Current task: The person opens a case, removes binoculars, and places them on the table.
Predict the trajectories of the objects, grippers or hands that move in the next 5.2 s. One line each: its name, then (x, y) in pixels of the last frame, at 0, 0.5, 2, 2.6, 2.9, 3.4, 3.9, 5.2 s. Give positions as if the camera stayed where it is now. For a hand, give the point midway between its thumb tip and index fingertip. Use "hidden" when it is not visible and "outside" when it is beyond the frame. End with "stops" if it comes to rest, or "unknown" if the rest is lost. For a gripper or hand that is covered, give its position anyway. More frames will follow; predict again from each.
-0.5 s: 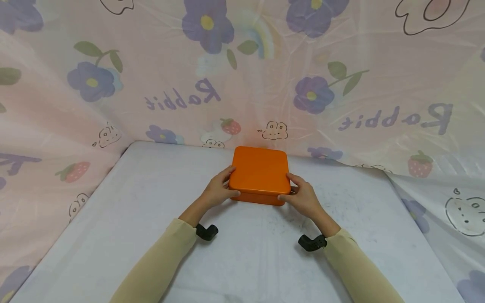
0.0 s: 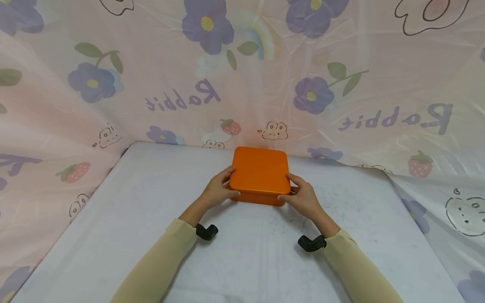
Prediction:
orange square lid: (260, 170) (260, 170) (261, 169) (261, 169) (261, 169) (261, 167) (261, 168) (259, 159)
right hand: (285, 185) (285, 185) (286, 183) (287, 183) (287, 182) (288, 180) (287, 180) (284, 172)

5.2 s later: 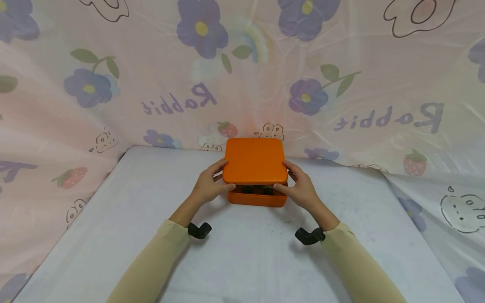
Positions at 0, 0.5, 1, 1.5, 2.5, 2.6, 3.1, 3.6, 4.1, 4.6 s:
orange square lid: (255, 161) (247, 159) (237, 156) (224, 154) (201, 156) (200, 156) (195, 160) (191, 166) (189, 170) (188, 173)
left hand: (233, 173) (225, 171) (214, 170) (201, 169) (176, 167) (175, 168) (170, 172) (165, 175) (163, 177) (163, 181)
right hand: (281, 173) (274, 170) (263, 167) (250, 165) (227, 165) (225, 165) (219, 170) (214, 178) (211, 182) (209, 186)

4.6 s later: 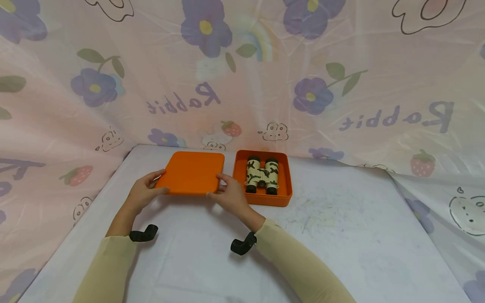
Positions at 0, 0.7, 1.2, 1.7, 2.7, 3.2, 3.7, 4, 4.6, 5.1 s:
orange square lid: (192, 173) (192, 178) (193, 181) (193, 183) stops
left hand: (167, 180) (168, 184) (169, 187) (169, 189) (171, 192) (171, 194) (169, 184) (177, 177) (208, 174) (229, 174)
right hand: (212, 185) (212, 190) (212, 194) (212, 197) (211, 199) (212, 200) (213, 200) (218, 202) (238, 206) (250, 197)

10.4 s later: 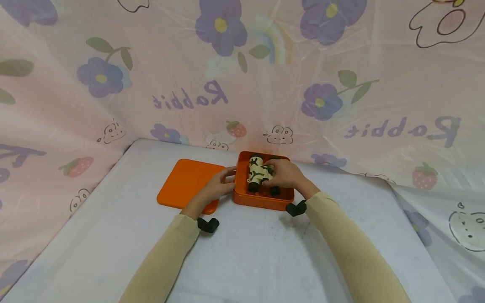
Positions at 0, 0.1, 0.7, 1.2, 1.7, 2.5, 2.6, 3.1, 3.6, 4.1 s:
camouflage binoculars: (265, 173) (266, 172) (270, 170) (279, 169) (291, 168) (313, 172) (316, 173) (321, 180) (320, 183) (318, 185)
right hand: (265, 175) (265, 175) (271, 172) (280, 171) (294, 169) (315, 173) (318, 174) (323, 180) (322, 184) (321, 186)

